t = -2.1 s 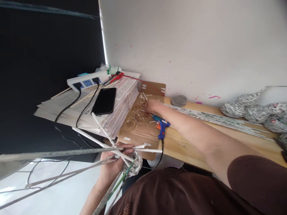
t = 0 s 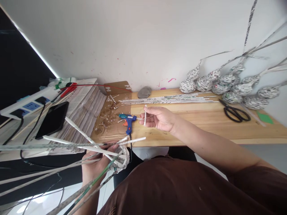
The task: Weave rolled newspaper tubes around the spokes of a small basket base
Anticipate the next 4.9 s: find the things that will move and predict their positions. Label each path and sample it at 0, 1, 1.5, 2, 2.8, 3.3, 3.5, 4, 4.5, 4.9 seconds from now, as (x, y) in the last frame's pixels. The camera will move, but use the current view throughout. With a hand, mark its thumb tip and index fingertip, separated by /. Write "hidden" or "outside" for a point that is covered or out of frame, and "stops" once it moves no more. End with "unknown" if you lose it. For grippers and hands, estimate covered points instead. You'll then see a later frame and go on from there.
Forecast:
woven newspaper basket base with spokes: (121, 158) (123, 159) (124, 161) (125, 159) (127, 158) (129, 159) (128, 159) (129, 159) (129, 158) (131, 158)
short paper tube piece: (145, 116) (144, 126) (141, 133) (136, 137) (134, 138) (136, 140) (137, 138) (137, 140) (137, 139) (137, 141)
left hand: (118, 145)/(114, 144) (120, 144)/(118, 145) (121, 147)/(120, 146) (124, 145)/(123, 144) (126, 145)/(125, 145) (128, 146)/(127, 144) (126, 146)/(125, 144) (127, 146)/(126, 145) (127, 144)/(126, 144) (130, 145)/(131, 144)
right hand: (144, 109)/(143, 112) (144, 128)/(147, 127) (145, 134)/(143, 137) (145, 134)/(138, 138) (144, 136)/(140, 138) (142, 139)/(144, 141) (142, 139)/(141, 139) (143, 138)/(145, 141) (144, 136)/(147, 141) (136, 144)/(139, 142)

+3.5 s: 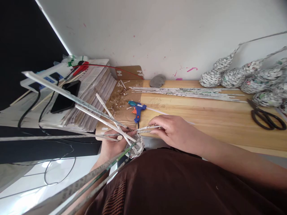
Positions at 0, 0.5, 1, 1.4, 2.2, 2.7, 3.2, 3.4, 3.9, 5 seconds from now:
left hand: (135, 133)/(133, 132) (135, 134)/(134, 132) (136, 132)/(134, 132) (138, 133)/(140, 132) (138, 134)/(139, 133) (138, 135)/(138, 133) (139, 136)/(139, 135) (139, 136)/(139, 136) (139, 136)/(141, 134) (135, 132)/(137, 133)
right hand: (152, 130)/(151, 129) (154, 128)/(155, 132) (154, 127)/(157, 133) (145, 133)/(148, 132) (147, 131)/(149, 129) (145, 132)/(150, 133) (145, 136)/(148, 138) (146, 135)/(149, 136) (145, 135)/(151, 133) (147, 130)/(152, 130)

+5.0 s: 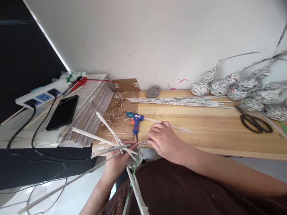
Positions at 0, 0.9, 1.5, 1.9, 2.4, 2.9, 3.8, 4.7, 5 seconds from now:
woven newspaper basket base with spokes: (135, 158) (128, 159) (129, 162) (133, 160) (134, 158) (133, 162) (134, 160) (119, 158) (117, 162)
short paper tube piece: (143, 143) (135, 141) (139, 141) (140, 141) (144, 136) (143, 137) (144, 138) (127, 135) (127, 145)
left hand: (134, 144)/(136, 145) (129, 144)/(128, 144) (132, 146)/(131, 145) (133, 145)/(131, 145) (132, 145)/(131, 143) (134, 145)/(132, 144) (134, 145)/(132, 144) (119, 143)/(117, 142) (114, 151)/(116, 149)
right hand: (146, 141)/(150, 141) (139, 140)/(139, 139) (139, 144)/(134, 142) (142, 137)/(143, 141) (142, 136)/(140, 140) (142, 139)/(139, 133) (141, 140)/(139, 142) (151, 128)/(153, 132) (133, 130)/(135, 129)

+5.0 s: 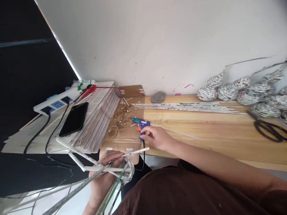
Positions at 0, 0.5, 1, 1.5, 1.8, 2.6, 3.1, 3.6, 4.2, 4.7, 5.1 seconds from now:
woven newspaper basket base with spokes: (126, 170) (117, 172) (111, 176) (115, 177) (117, 178) (118, 178) (117, 176) (118, 177) (113, 182) (105, 183) (103, 178)
blue hot glue gun: (142, 124) (142, 126) (151, 131) (162, 135) (165, 135) (170, 138) (172, 140) (173, 142) (167, 146) (151, 130) (134, 121)
short paper tube piece: (135, 152) (129, 150) (117, 147) (122, 147) (125, 147) (129, 146) (133, 145) (135, 149) (134, 149) (122, 150) (117, 150)
left hand: (122, 158)/(124, 157) (113, 159)/(114, 158) (112, 157)/(111, 157) unknown
right hand: (141, 137)/(142, 136) (148, 133)/(148, 126) (157, 137)/(153, 140) (163, 148)/(160, 145) (166, 147)/(167, 150) (171, 150)/(170, 151) unknown

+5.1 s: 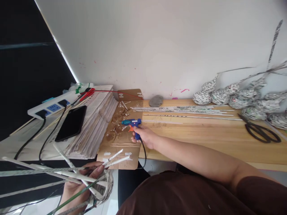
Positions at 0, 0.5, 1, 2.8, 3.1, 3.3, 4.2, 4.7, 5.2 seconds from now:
woven newspaper basket base with spokes: (101, 185) (104, 180) (112, 176) (118, 184) (118, 185) (118, 184) (122, 184) (124, 183) (126, 183)
short paper tube piece: (116, 155) (117, 152) (127, 153) (132, 152) (134, 152) (134, 151) (137, 155) (139, 155) (140, 158)
long rolled newspaper tube: hidden hidden (190, 113) (203, 116) (204, 117) (205, 117) (205, 124) (205, 128) (206, 134)
left hand: (104, 166)/(101, 166) (105, 160)/(104, 161) (114, 159)/(112, 159) (124, 160)/(121, 160) (125, 161)/(121, 161) (125, 161)/(121, 162) (126, 162)/(124, 160) (127, 162)/(125, 158) (128, 163)/(127, 161)
right hand: (133, 127)/(133, 130) (143, 125)/(144, 129) (161, 113)/(160, 114) (170, 135)/(164, 136) (172, 136)/(165, 137) (172, 137)/(164, 138) (168, 143)/(165, 147) (168, 147)/(165, 151) (170, 151)/(169, 157)

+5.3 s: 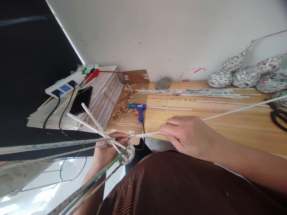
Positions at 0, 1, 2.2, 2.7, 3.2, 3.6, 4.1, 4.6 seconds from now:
woven newspaper basket base with spokes: (126, 153) (126, 154) (129, 152) (134, 152) (135, 149) (137, 146) (147, 138) (153, 131)
short paper tube piece: (141, 136) (141, 135) (143, 133) (145, 133) (144, 132) (144, 129) hidden hidden
long rolled newspaper tube: (213, 116) (213, 119) (230, 137) (209, 123) (207, 119) (204, 116) (201, 106) (207, 104)
left hand: (129, 138)/(128, 136) (129, 139)/(128, 137) (132, 137)/(131, 136) (136, 137)/(135, 135) (137, 136)/(137, 135) (138, 133)/(137, 132) (146, 124)/(147, 123) (151, 122)/(151, 120)
right hand: (170, 132)/(170, 139) (169, 134)/(170, 140) (159, 134)/(159, 136) (155, 131)/(158, 135) (154, 129)/(156, 130) (154, 126)/(154, 121) (152, 139)/(152, 135) (158, 122)/(162, 127)

